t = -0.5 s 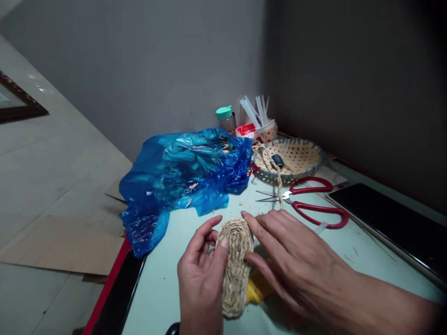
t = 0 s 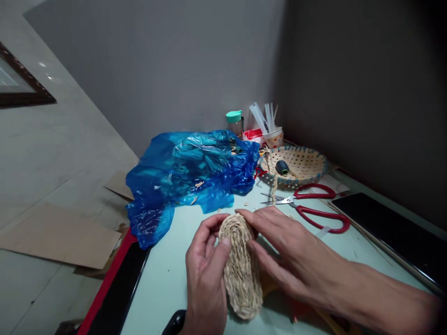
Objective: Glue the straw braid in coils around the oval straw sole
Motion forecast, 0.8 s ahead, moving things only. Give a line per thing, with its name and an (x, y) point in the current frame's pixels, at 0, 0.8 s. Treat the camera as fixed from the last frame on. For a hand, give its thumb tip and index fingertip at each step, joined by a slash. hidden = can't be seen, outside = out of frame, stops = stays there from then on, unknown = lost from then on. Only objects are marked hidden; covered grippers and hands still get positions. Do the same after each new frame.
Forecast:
oval coiled straw sole: (240, 265) (260, 256)
left hand: (230, 229)/(227, 217) (253, 240)/(238, 216)
right hand: (250, 238)/(236, 225) (262, 233)/(252, 231)

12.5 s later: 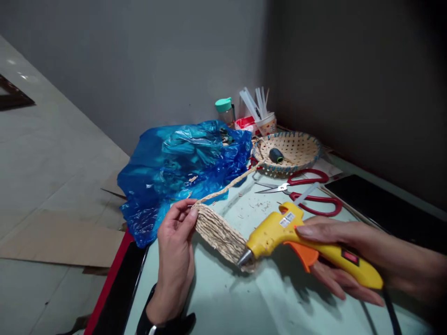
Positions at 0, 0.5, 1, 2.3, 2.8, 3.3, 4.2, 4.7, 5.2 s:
oval coiled straw sole: (223, 236) (217, 229) (252, 267) (248, 268) (247, 268) (243, 262) (253, 233) (254, 247) (251, 251)
yellow hot glue gun: (304, 240) (309, 263) (265, 277) stops
loose straw braid: (229, 186) (216, 181) (245, 197) (318, 196) hidden hidden (321, 189) (327, 192) (324, 195)
left hand: (202, 204)/(195, 201) (188, 202)/(183, 202) (218, 218)/(216, 212) (228, 219)/(220, 214) (228, 219)/(223, 215) (225, 216)/(219, 213) (211, 217)/(207, 187) (245, 261)/(250, 206) (201, 205)/(209, 200)
right hand: (290, 226)/(328, 307) (303, 245)/(337, 316) unknown

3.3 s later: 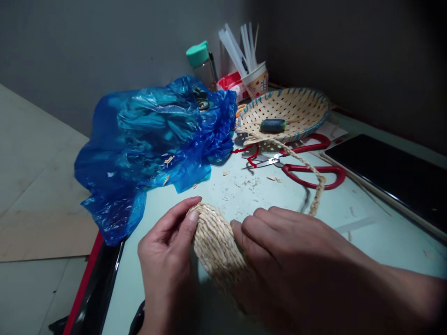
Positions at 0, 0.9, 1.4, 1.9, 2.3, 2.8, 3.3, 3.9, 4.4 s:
oval coiled straw sole: (223, 259) (236, 222) (237, 240) (233, 244) (236, 242) (236, 239) (236, 243) (238, 244) (238, 232)
loose straw braid: hidden (327, 157) (334, 160) (331, 164) (329, 165) (333, 164) (330, 165) (330, 163) (336, 161)
left hand: (200, 205)/(195, 200) (168, 215)/(168, 171) (228, 255)/(226, 192) (157, 197)/(175, 187) (246, 271)/(229, 214) (230, 259)/(216, 194) (229, 262)/(219, 214) (245, 272)/(232, 216) (223, 249)/(210, 198)

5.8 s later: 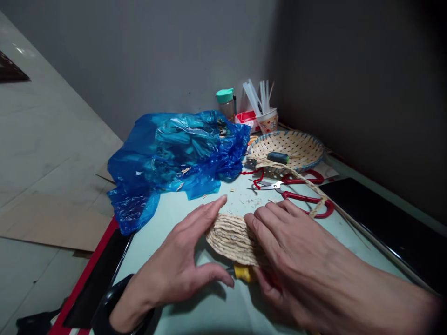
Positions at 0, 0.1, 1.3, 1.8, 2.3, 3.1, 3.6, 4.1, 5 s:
oval coiled straw sole: (237, 239) (234, 240) (235, 235) (245, 214) (241, 217) (243, 211) (241, 211) (230, 236) (231, 236)
loose straw braid: (318, 192) (317, 190) (317, 189) (307, 181) (307, 178) (306, 180) (308, 179) (306, 183) (309, 185)
left hand: (236, 270)/(227, 199) (227, 245)/(220, 192) (168, 188)/(180, 184) (195, 200)/(188, 216) (196, 198)/(189, 225) (201, 201)/(194, 230) (189, 195)/(192, 197) (151, 187)/(155, 217) (192, 205)/(196, 217)
right hand: (254, 260)/(252, 243) (254, 259)/(252, 243) (255, 249)/(252, 238) (262, 235)/(250, 215) (256, 238)/(250, 212) (253, 229)/(251, 208) (253, 229)/(249, 203) (247, 256)/(238, 225) (248, 250)/(240, 226)

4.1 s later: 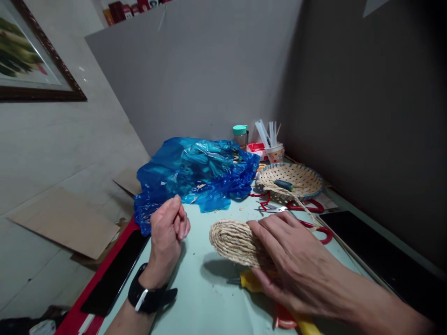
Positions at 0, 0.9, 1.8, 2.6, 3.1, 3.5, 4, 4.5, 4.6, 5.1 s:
oval coiled straw sole: (241, 243) (241, 245) (247, 227) (267, 202) (270, 200) (269, 201) (267, 203) (254, 232) (250, 237) (248, 241)
loose straw braid: (302, 206) (305, 208) (301, 202) hidden hidden hidden hidden (324, 202) stops
left hand: (185, 193)/(184, 218) (213, 213)/(214, 223) (207, 219)/(203, 226) unknown
right hand: (254, 261)/(248, 234) (255, 258)/(249, 236) (258, 248)/(255, 225) (278, 222)/(278, 200) (279, 220)/(280, 196) (280, 220)/(278, 197) (281, 222)/(277, 199) (273, 250)/(264, 219) (270, 254)/(261, 224) (266, 250)/(255, 233)

